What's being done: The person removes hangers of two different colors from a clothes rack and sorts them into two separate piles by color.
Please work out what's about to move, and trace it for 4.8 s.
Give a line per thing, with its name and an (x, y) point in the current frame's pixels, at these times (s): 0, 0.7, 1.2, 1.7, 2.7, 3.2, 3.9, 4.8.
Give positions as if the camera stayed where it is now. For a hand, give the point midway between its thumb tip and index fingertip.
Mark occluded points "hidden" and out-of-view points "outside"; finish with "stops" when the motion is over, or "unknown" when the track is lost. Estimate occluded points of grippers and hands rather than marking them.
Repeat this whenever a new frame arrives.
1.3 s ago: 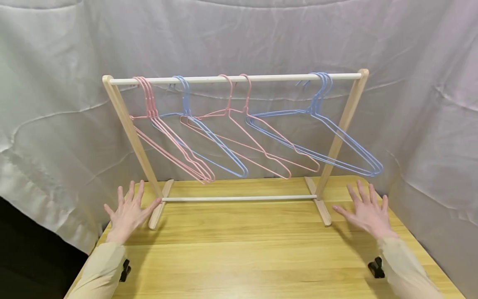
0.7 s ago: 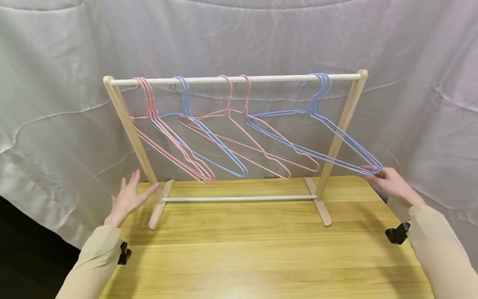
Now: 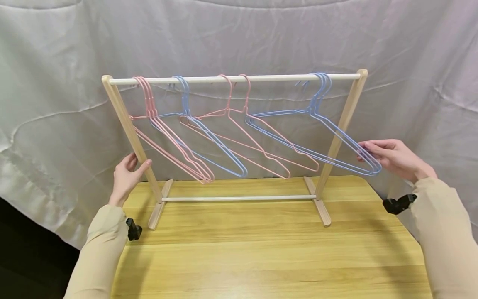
blue wire hanger: (317, 131) (316, 132) (320, 130) (324, 124) (349, 121) (368, 124) (393, 143) (390, 172)
right hand: (364, 148) (360, 152) (361, 152) (364, 152) (378, 160) (389, 170) (406, 194) (404, 217)

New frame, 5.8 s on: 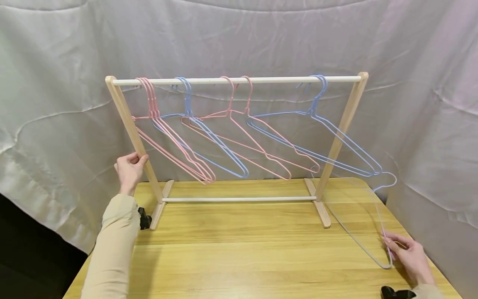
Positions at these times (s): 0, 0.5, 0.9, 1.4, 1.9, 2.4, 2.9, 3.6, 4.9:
blue wire hanger: (361, 204) (360, 215) (360, 222) stops
blue wire hanger: (314, 131) (314, 131) (314, 131) (314, 131) (314, 132) (315, 131) (319, 124) (327, 117) (359, 128)
right hand: (383, 237) (381, 243) (381, 242) (386, 168) (361, 151) (359, 150) (363, 150) (360, 148) (382, 174)

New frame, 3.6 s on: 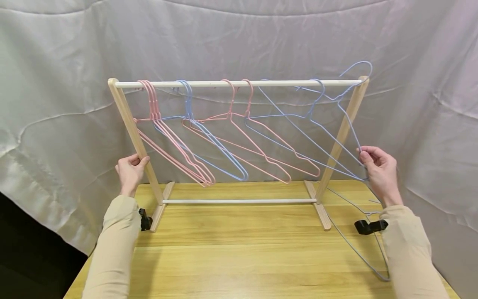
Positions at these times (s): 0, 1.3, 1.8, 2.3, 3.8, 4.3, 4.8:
blue wire hanger: (327, 120) (359, 131) (383, 150) (401, 161) (360, 210) (359, 220) (357, 224)
right hand: (360, 151) (382, 178) (400, 199) (411, 212) (386, 239) (384, 242) (380, 233)

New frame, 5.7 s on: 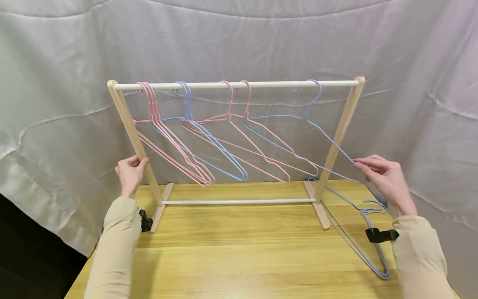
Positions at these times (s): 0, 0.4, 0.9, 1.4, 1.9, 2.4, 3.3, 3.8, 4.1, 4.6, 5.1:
blue wire hanger: (305, 136) (302, 136) (302, 135) (303, 130) (308, 126) (317, 129) (357, 151) (378, 164) (388, 169) (381, 179) (365, 195)
right hand: (356, 165) (349, 172) (347, 171) (344, 171) (344, 171) (349, 177) (370, 207) (381, 218) (387, 223) (390, 231) (383, 238)

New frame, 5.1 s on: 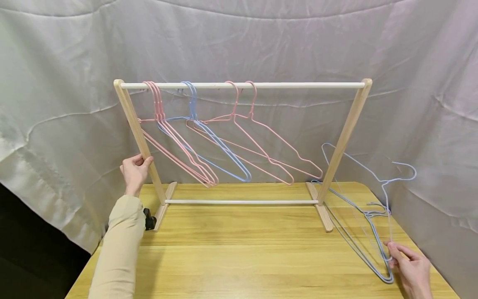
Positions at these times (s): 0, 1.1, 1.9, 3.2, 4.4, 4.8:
blue wire hanger: (370, 199) (360, 221) stops
right hand: (388, 242) (385, 251) (388, 250) (310, 170) (290, 167) (293, 167)

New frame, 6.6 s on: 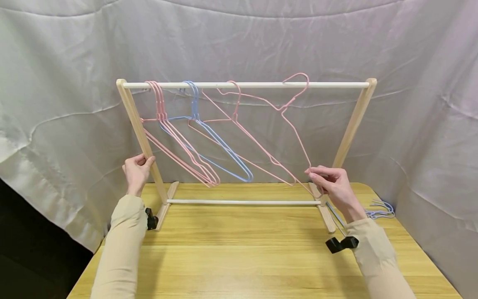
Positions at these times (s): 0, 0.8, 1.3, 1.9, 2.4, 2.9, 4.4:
pink wire hanger: (272, 130) (277, 181) (255, 227) (242, 248) (238, 251) stops
right hand: (309, 175) (319, 211) (303, 241) (294, 256) (290, 257) (298, 190) (274, 168)

